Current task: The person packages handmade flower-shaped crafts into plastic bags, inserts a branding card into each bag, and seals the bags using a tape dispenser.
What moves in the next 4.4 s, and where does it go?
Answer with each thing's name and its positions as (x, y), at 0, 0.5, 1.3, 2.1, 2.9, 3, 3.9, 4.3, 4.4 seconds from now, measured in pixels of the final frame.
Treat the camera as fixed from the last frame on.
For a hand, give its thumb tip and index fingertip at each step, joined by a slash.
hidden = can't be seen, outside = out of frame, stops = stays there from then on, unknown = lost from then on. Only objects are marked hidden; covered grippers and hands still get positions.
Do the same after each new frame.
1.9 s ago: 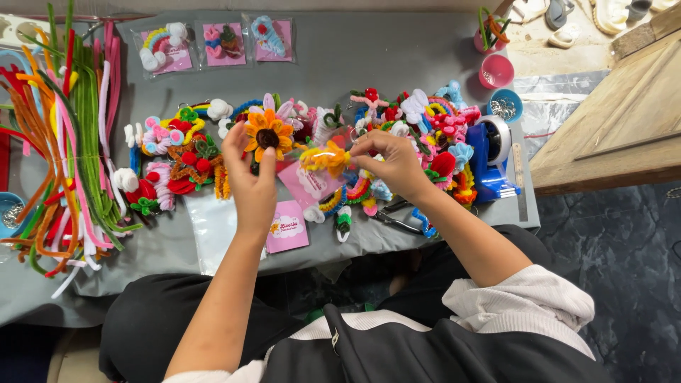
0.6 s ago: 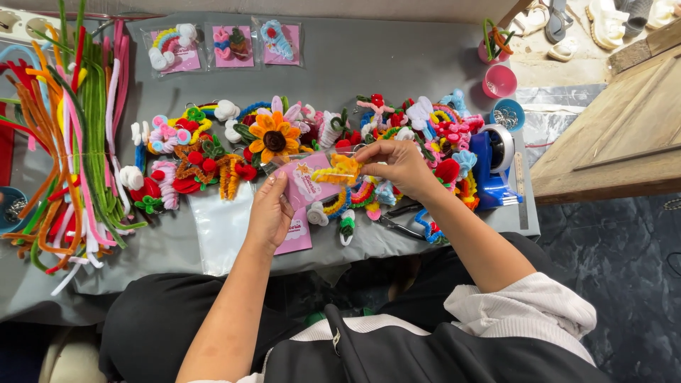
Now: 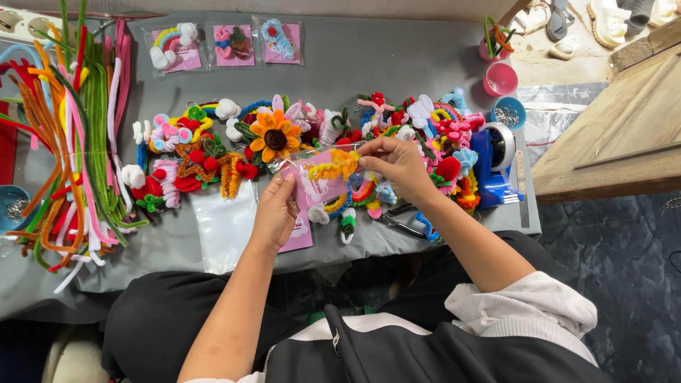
yellow-orange pipe-cleaner flower keychain: (335, 166) (338, 161) (331, 169) (320, 173) (319, 178) (322, 176) (322, 181) stops
left hand: (290, 177)/(295, 171) (295, 178)/(300, 170) (282, 167)/(294, 158) (285, 161)/(306, 154) (282, 165)/(309, 156) (281, 167)/(307, 160) (294, 172)/(316, 165) (285, 165)/(311, 159) (283, 163)/(314, 158)
right hand: (359, 164)/(358, 152) (362, 153)/(362, 147) (358, 168)/(354, 160) (350, 169)/(344, 162) (346, 179)/(347, 180) (347, 172)/(342, 168) (339, 184)/(331, 168) (349, 180)/(341, 176) (354, 173)/(337, 171)

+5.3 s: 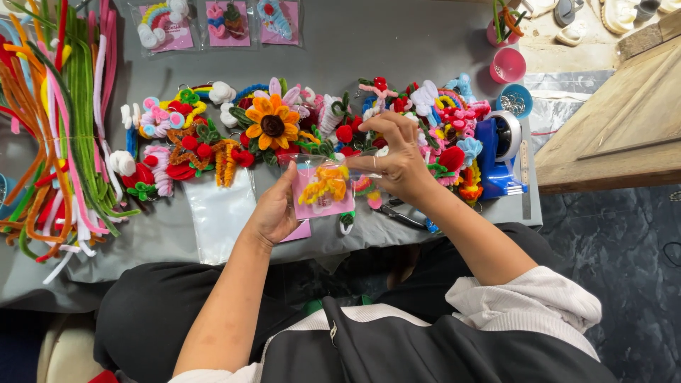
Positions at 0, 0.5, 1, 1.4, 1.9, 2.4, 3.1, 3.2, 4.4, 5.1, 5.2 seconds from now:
yellow-orange pipe-cleaner flower keychain: (326, 184) (327, 179) (338, 181) (336, 181) (335, 183) (324, 175) (334, 182) (334, 182) (344, 186) (346, 190) (339, 185)
left hand: (287, 162)/(321, 169) (283, 166)/(313, 165) (292, 168)/(320, 170) (300, 174)/(321, 173) (302, 173)/(325, 173) (290, 162)/(318, 159) (305, 179)/(323, 175) (307, 179)/(326, 175) (303, 171)/(327, 171) stops
right hand: (351, 159)/(341, 162) (349, 185)/(350, 178) (357, 179)/(358, 180) (357, 166)/(356, 167) (351, 176)/(349, 165) (360, 188)/(355, 185) (358, 177)/(340, 157) (359, 178)/(340, 158) (371, 179)/(374, 169) (368, 173)/(355, 166) (368, 170)/(365, 158)

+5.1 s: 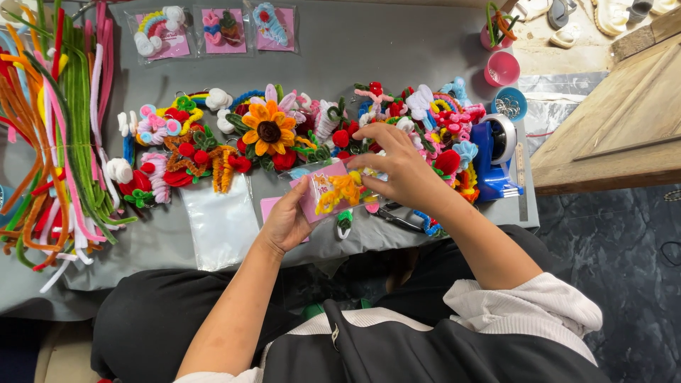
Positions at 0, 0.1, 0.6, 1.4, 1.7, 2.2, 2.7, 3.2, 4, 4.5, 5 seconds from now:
clear plastic bag with pink card inside: (329, 189) (328, 187) (327, 186) (326, 186) (324, 188) (323, 189) (320, 189) (317, 183) (322, 208) (323, 203) (323, 201)
yellow-orange pipe-cleaner flower keychain: (342, 191) (335, 187) (333, 185) (334, 189) (326, 189) (325, 193) (319, 189) (316, 184) (323, 210) stops
left hand: (300, 175)/(325, 175) (295, 175)/(320, 174) (294, 175)/(320, 174) (299, 182)/(315, 178) (297, 179)/(319, 178) (290, 173)/(321, 174) (291, 179)/(317, 180) (282, 170)/(312, 165) (317, 178)/(319, 177) (301, 173)/(307, 174) (308, 176)/(312, 178)
right hand: (363, 175)/(351, 167) (364, 172)/(360, 160) (364, 169)/(366, 168) (357, 180)/(349, 174) (354, 184)/(342, 179) (352, 200)/(336, 197) (355, 205)/(337, 194) (358, 188)/(353, 181) (353, 191)/(349, 195) (346, 181)/(341, 162) (351, 205)/(355, 197)

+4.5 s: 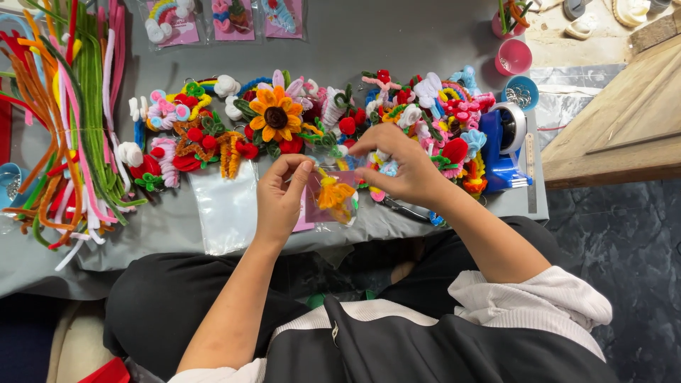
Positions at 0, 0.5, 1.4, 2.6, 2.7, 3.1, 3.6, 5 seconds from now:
clear plastic bag with pink card inside: (330, 194) (330, 192) (320, 180) (347, 156) (347, 158) (350, 162) stops
yellow-orange pipe-cleaner flower keychain: (334, 196) (331, 196) (320, 181) hidden hidden hidden hidden hidden
left hand: (308, 163)/(314, 165) (315, 167)/(319, 168) (294, 156)/(300, 157) (325, 178)/(327, 182) (323, 180)/(326, 184) (324, 182)/(327, 192) (326, 180)/(325, 193) (329, 175)/(328, 189)
right hand: (353, 171)/(349, 153) (358, 196)/(362, 188) (346, 160)/(344, 157) (376, 179)/(374, 175) (374, 177)/(372, 175) (371, 180)/(372, 181) (444, 161)/(445, 159) (537, 192)/(538, 192)

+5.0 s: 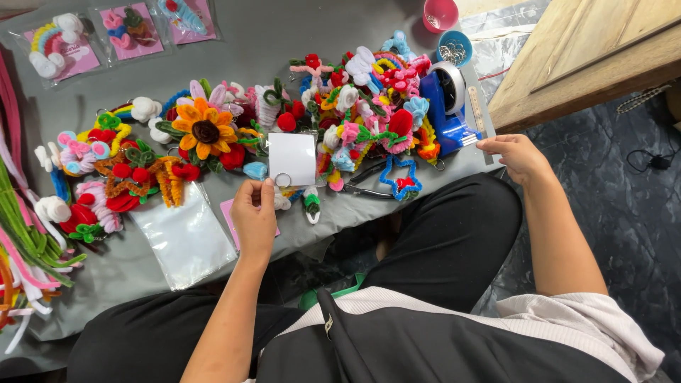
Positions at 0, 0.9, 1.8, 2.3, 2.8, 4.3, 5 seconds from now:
clear plastic bag with pink card inside: (292, 161) (287, 163) (289, 163) (289, 162) (281, 160) (269, 194) (265, 16)
yellow-orange pipe-cleaner flower keychain: hidden hidden hidden hidden hidden (272, 191) (268, 11)
left hand: (268, 181)/(272, 195) (267, 183)/(270, 195) (267, 182)/(274, 198) (268, 182)/(275, 198) (259, 179)/(265, 194) (235, 180)/(244, 181) (187, 177)/(190, 165)
right hand: (479, 146)/(481, 145) (324, 167)/(313, 161) (299, 179)/(297, 171) (289, 174)/(306, 149) (299, 190)/(305, 178) (294, 163)/(292, 161) outside

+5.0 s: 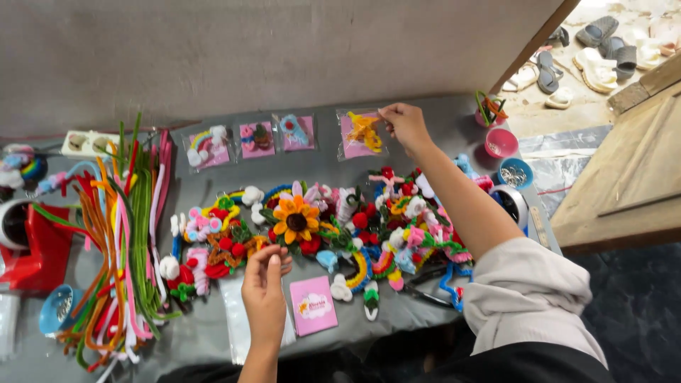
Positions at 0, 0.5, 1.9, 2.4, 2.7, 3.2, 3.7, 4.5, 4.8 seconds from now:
clear plastic bag with pink card inside: (361, 134) (340, 125) (326, 148) stops
yellow-orange pipe-cleaner flower keychain: (364, 131) (341, 123) (327, 145) stops
pink branding card: (313, 305) (313, 305) (313, 305) (313, 305) (313, 305) (312, 297) (371, 207) (349, 252) (347, 278)
empty clear plastic bag: (255, 324) (255, 324) (255, 324) (255, 324) (250, 313) (252, 306) (321, 273) (331, 275) (339, 288)
left hand: (276, 261)/(280, 249) (271, 262)/(276, 252) (227, 295)/(209, 299) (224, 297)/(215, 299) (218, 298)/(216, 302) (250, 294)/(255, 284) (315, 271)/(316, 267) (314, 278)/(314, 276) (323, 284)/(323, 282)
right hand: (383, 112)/(380, 117) (358, 108)/(354, 111) (317, 287)/(316, 267) (314, 300)/(324, 273) (316, 297)/(323, 273) (320, 274)/(326, 273) (407, 202)/(410, 190) (382, 235)/(379, 224) (373, 255)/(367, 246)

